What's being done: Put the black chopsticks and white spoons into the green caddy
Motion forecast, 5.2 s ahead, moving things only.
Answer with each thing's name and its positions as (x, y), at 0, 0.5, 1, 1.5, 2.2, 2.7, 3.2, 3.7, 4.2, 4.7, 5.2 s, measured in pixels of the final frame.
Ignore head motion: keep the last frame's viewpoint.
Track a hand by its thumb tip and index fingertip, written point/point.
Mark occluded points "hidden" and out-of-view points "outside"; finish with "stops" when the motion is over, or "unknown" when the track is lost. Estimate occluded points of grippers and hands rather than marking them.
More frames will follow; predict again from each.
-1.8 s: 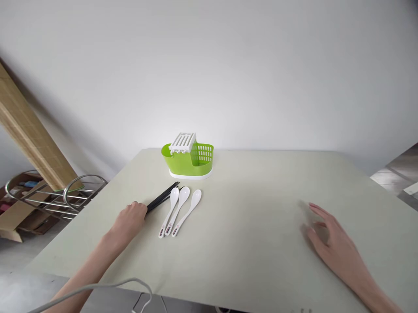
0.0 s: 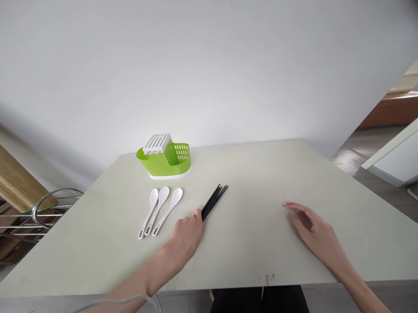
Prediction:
green utensil caddy: (165, 160) (165, 160) (172, 158) (208, 155) (240, 158) stops
pair of black chopsticks: (208, 208) (205, 218) stops
two white spoons: (154, 208) (154, 208) (154, 208) (154, 208) (154, 208) (158, 201) (167, 201) (179, 197) (247, 199) (257, 199) (259, 211)
white spoon: (170, 208) (170, 208) (170, 208) (170, 208) (170, 208) (170, 208) (171, 199) (183, 192) (251, 199) (263, 200) (267, 213)
left hand: (196, 228)/(197, 226) (184, 169)/(175, 164) (166, 152)/(160, 141) (211, 145)/(208, 137) (208, 154)/(208, 144) (160, 204)/(147, 199) (169, 207)/(163, 214) (180, 201)/(176, 210) (249, 205)/(242, 207) (262, 209)/(256, 209) (261, 207)/(246, 204)

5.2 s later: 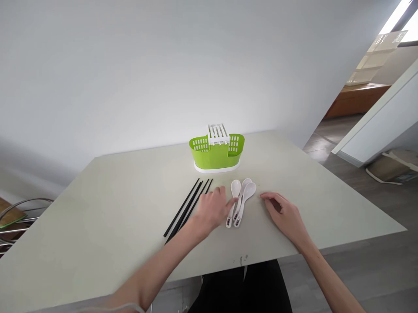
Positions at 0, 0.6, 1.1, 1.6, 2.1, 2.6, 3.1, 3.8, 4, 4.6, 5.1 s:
pair of black chopsticks: (182, 209) (182, 209) (182, 209) (182, 209) (182, 209) (180, 212) (174, 208) (173, 208) (169, 209) (166, 210) (159, 205)
left hand: (236, 198)/(224, 197) (165, 192)/(160, 202) (166, 194)/(161, 203) (174, 201)/(168, 208) (181, 211)/(171, 212) (181, 212)/(170, 213) (175, 206)/(169, 208) (176, 208)/(170, 215) (171, 209)/(167, 215) (167, 211)/(162, 216) (162, 205)/(157, 213)
right hand: (267, 200)/(261, 200) (266, 202)/(261, 201) (265, 202)/(261, 201) (253, 179)/(249, 166) (230, 168)/(225, 155) (234, 171)/(229, 162) (237, 174)/(232, 160) (244, 178)/(238, 159) (244, 180)/(238, 163) (237, 183)/(229, 172) (238, 174)/(229, 159)

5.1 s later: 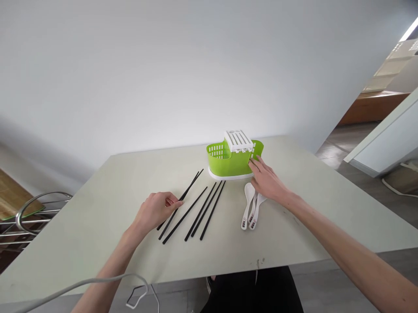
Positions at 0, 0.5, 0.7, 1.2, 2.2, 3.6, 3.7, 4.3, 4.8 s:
pair of black chopsticks: (179, 202) (189, 198) (196, 199) (223, 201) (224, 187) (206, 144) (206, 144) (207, 141) (207, 141)
left hand: (183, 202)/(177, 209) (194, 200)/(187, 208) (199, 201)/(194, 211) (222, 208)/(220, 220) (211, 208)/(210, 221) (179, 181)/(183, 193) (179, 182)/(183, 193) (184, 183)/(186, 195) (201, 205)/(193, 203)
right hand: (255, 176)/(246, 161) (254, 176)/(246, 159) (240, 180)/(234, 169) (226, 172)/(210, 186) (236, 156)/(230, 166) (197, 133)/(201, 135) (196, 133)/(200, 136) (233, 128)/(232, 124) (288, 191)/(285, 188)

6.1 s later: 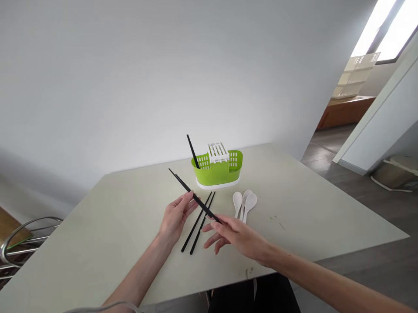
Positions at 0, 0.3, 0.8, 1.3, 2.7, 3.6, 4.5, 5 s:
pair of black chopsticks: (195, 197) (193, 200) (197, 203) (187, 191) (193, 152) (193, 157) stops
pair of black chopsticks: (201, 222) (201, 222) (201, 222) (201, 222) (201, 222) (200, 223) (177, 196) (194, 207)
left hand: (192, 193)/(195, 193) (194, 199)/(196, 200) (201, 204)/(203, 206) (183, 186)/(183, 189) (195, 156)/(189, 158) (206, 211)/(198, 207) (181, 197)/(179, 198) (196, 208)/(199, 209)
right hand: (209, 223)/(203, 221) (207, 218)/(202, 215) (212, 221)/(206, 225) (235, 214)/(228, 215) (276, 202)/(272, 204) (275, 204)/(273, 206) (271, 209)/(269, 209) (217, 225)/(209, 232)

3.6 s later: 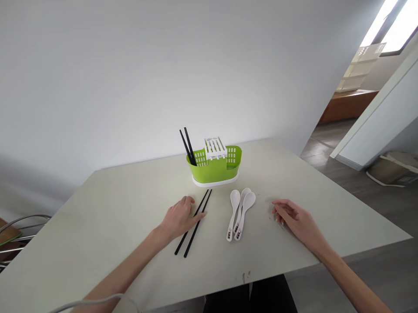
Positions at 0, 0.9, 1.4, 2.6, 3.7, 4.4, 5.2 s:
pair of black chopsticks: (195, 223) (169, 197) (188, 208) (171, 184) (196, 144) (198, 149) (197, 148)
left hand: (202, 211)/(194, 205) (174, 197)/(173, 197) (191, 209)/(194, 210) (157, 181)/(158, 182) (200, 137)/(196, 141) (202, 143)/(199, 140) (202, 143)/(198, 141)
right hand: (275, 204)/(272, 205) (270, 209)/(268, 209) (213, 228)/(205, 234) (268, 203)/(258, 202) (276, 209)/(273, 210) stops

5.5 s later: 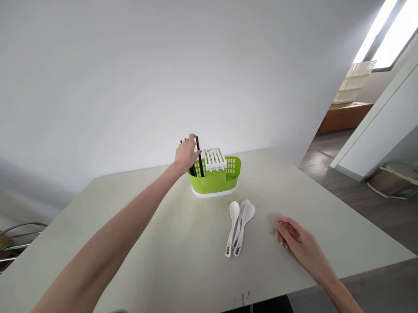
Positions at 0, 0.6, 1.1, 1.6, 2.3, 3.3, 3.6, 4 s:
white spoon: (243, 226) (243, 226) (243, 226) (243, 226) (243, 226) (244, 227) (246, 225) (251, 234)
left hand: (201, 152)/(196, 138) (199, 147)/(203, 143) (193, 147)/(197, 143) (185, 141)/(186, 134) (163, 197)/(164, 202) (151, 207)/(156, 214) stops
right hand: (276, 223)/(273, 224) (277, 223)/(274, 224) (277, 223)/(274, 225) (277, 224)/(275, 225) (274, 224)/(273, 226) (251, 211)/(252, 205) (251, 212)/(251, 208) (252, 211)/(257, 216)

